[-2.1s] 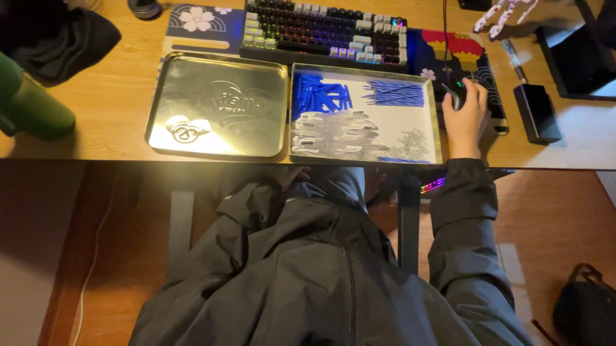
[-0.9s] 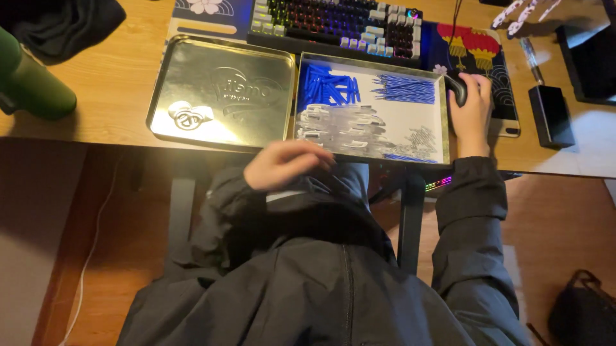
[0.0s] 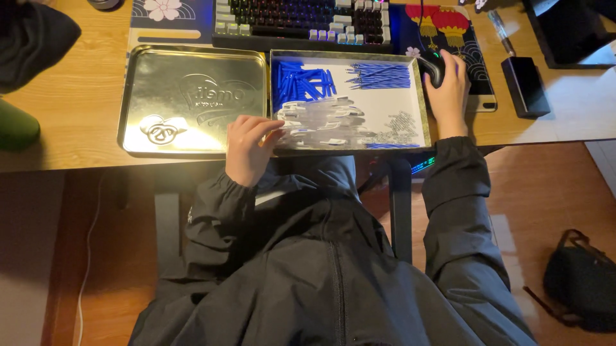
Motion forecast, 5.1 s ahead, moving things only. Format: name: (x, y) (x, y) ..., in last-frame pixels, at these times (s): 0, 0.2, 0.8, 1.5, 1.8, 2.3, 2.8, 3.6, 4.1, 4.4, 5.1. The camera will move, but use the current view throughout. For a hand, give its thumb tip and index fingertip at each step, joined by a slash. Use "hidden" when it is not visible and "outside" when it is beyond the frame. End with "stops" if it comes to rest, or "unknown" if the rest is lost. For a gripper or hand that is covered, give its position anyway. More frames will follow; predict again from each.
black computer mouse: (436, 71) (438, 71) (442, 78) (443, 76) (445, 76) (439, 76) (440, 79) (449, 85) (443, 75) (440, 74) (435, 87)
clear pen barrel with white clip: hidden (271, 123) (299, 117) (292, 163) (327, 167) (330, 173) (335, 177) stops
left hand: (281, 131)/(283, 124) (273, 126)/(274, 117) (305, 168)/(311, 144) (321, 175)/(326, 177) (329, 177)/(339, 179) (323, 172)/(339, 182) (333, 183)/(338, 186) (334, 180)/(344, 182) (336, 180)/(343, 187) (336, 180)/(341, 189) (335, 176)/(344, 181)
right hand: (429, 74)/(441, 53) (430, 74)/(445, 56) (436, 83)/(450, 63) (436, 84)/(454, 66) (438, 83)/(455, 65) (434, 81)/(448, 60) (433, 84)/(448, 64) (393, 103)/(394, 102) (437, 81)/(445, 64) (437, 79)/(445, 63) (387, 115)/(385, 115)

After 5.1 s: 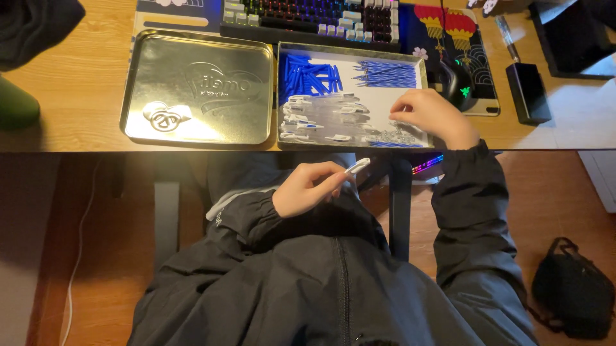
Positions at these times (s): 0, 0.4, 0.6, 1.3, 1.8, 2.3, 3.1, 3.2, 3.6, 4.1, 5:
clear pen barrel with white clip: (346, 173) (324, 143) (328, 150) (334, 157) (335, 164) (343, 172) stops
left hand: (343, 175)/(352, 180) (321, 156)/(335, 153) (327, 159)/(336, 150) (333, 162)/(342, 157) (338, 168)/(342, 162) (346, 178)/(347, 171) stops
right hand: (394, 116)/(392, 115) (410, 102)/(408, 101) (393, 105)/(391, 105) (409, 111)/(413, 117) (390, 150)/(391, 141) (370, 171)/(368, 168) (371, 166)/(369, 163) (374, 165)/(372, 163) (370, 164)/(370, 162) stops

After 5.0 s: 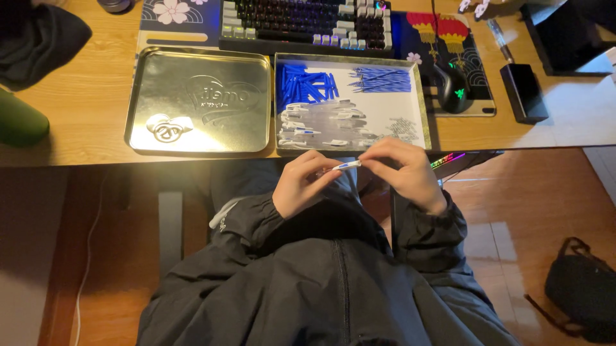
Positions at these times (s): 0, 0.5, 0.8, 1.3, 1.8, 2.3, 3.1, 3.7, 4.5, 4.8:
clear pen barrel with white clip: (338, 167) (337, 166) (337, 166) (338, 166) (321, 151) (323, 154) (316, 155) (321, 164) (327, 166) (319, 154)
thin blue ink refill: hidden hidden hidden hidden hidden hidden (400, 92) (414, 121) (365, 135) hidden
left hand: (340, 172)/(343, 164) (339, 171)/(342, 163) (339, 170)/(341, 162) (338, 170)/(341, 164) (322, 158)/(327, 150) (329, 166)/(326, 132) (322, 159)/(328, 140) (331, 166)/(335, 149) (339, 169)/(345, 153) (325, 158)/(324, 138)
right hand: (362, 160)/(362, 158) (363, 162)/(362, 160) (362, 161)/(361, 160) (361, 161)/(359, 160) (371, 97)/(370, 88) (382, 87)/(383, 92) (398, 91)/(392, 86) (406, 124)/(404, 122) (356, 142)/(392, 105) (349, 125)/(350, 111)

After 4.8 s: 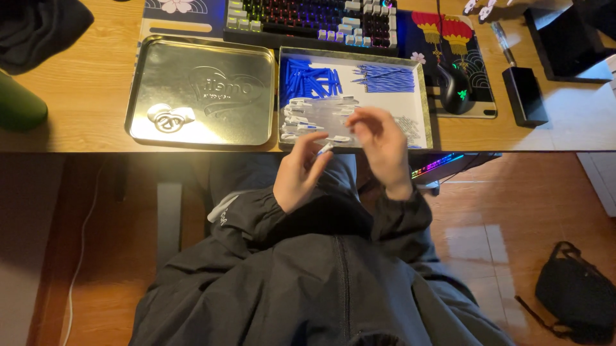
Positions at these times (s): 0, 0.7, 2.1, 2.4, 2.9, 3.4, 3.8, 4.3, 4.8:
clear pen barrel with white clip: (321, 152) (327, 156) (318, 158) (323, 163) (325, 166) (321, 161) (316, 163) (327, 160) (337, 164)
blue plastic pen plunger: hidden hidden (325, 149) (336, 152) (349, 151) (346, 151) (341, 154) (342, 153) (355, 162)
left hand: (328, 156)/(327, 136) (334, 159)/(334, 153) (331, 159)/(333, 147) (340, 166)/(340, 156) (337, 162)/(340, 154) (334, 159)/(336, 151) (335, 159)/(334, 150) (338, 165)/(336, 146) (335, 166)/(339, 159)
right hand: (353, 123)/(354, 110) (336, 84)/(336, 88) (339, 151)/(335, 146) (335, 157)/(334, 148) (357, 142)/(358, 135) (352, 147)/(353, 140) (346, 152)/(348, 147) (344, 154)/(344, 149) (337, 178)/(370, 112)

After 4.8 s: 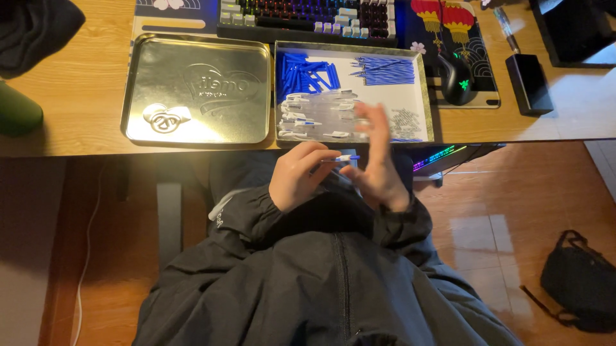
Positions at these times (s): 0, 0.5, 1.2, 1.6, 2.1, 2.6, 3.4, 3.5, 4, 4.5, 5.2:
clear pen barrel with white clip: (337, 160) (339, 161) (336, 164) (331, 158) (332, 159) (330, 154) (327, 147) (330, 148) (333, 154) (333, 155) (316, 157)
blue plastic pen plunger: (355, 158) hidden hidden (353, 158) (353, 158) (347, 152) (338, 140) (342, 141) (345, 146) (342, 147) (318, 149)
left hand: (335, 162)/(339, 155) (340, 165)/(344, 156) (336, 163)/(335, 158) (331, 164)/(330, 157) (331, 165)/(330, 157) (329, 162)/(350, 142) (324, 155)/(325, 124) (328, 158)/(328, 125) (335, 160)/(342, 143) (337, 166)/(339, 149) (315, 155)/(313, 179)
right hand: (337, 175)/(370, 106) (348, 178)/(382, 110) (340, 174)/(362, 120) (364, 166)/(379, 118) (431, 103)/(435, 84) (445, 74)/(459, 53) (445, 81)/(461, 62) (446, 81)/(462, 62) (446, 79)/(460, 60) (447, 77)/(460, 57) (440, 83)/(456, 61)

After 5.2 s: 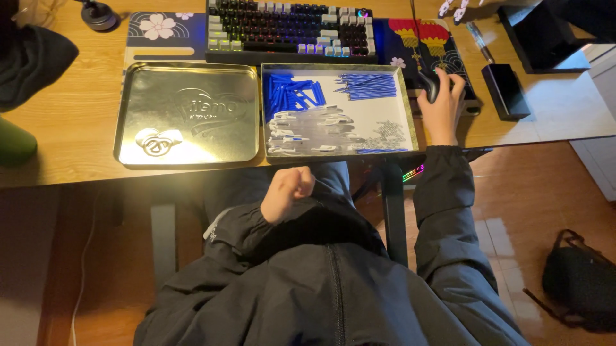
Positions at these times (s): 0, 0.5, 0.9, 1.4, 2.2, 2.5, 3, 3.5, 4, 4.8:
clear pen barrel with white clip: (304, 172) (293, 174) hidden hidden (222, 157) (187, 147) (149, 91) (194, 97) (171, 84) (142, 78)
blue plastic pen plunger: (305, 165) (289, 168) hidden hidden (221, 153) (183, 143) (144, 77) (197, 88) (171, 76) (142, 67)
left hand: (304, 170)/(303, 194) (298, 169)/(300, 191) (290, 167)/(293, 192) (291, 160)/(291, 189) (228, 147)/(244, 164) (197, 137)/(207, 146) (161, 102)/(126, 74) (186, 106)/(187, 103) (179, 101)/(174, 95) (138, 91)/(148, 81)

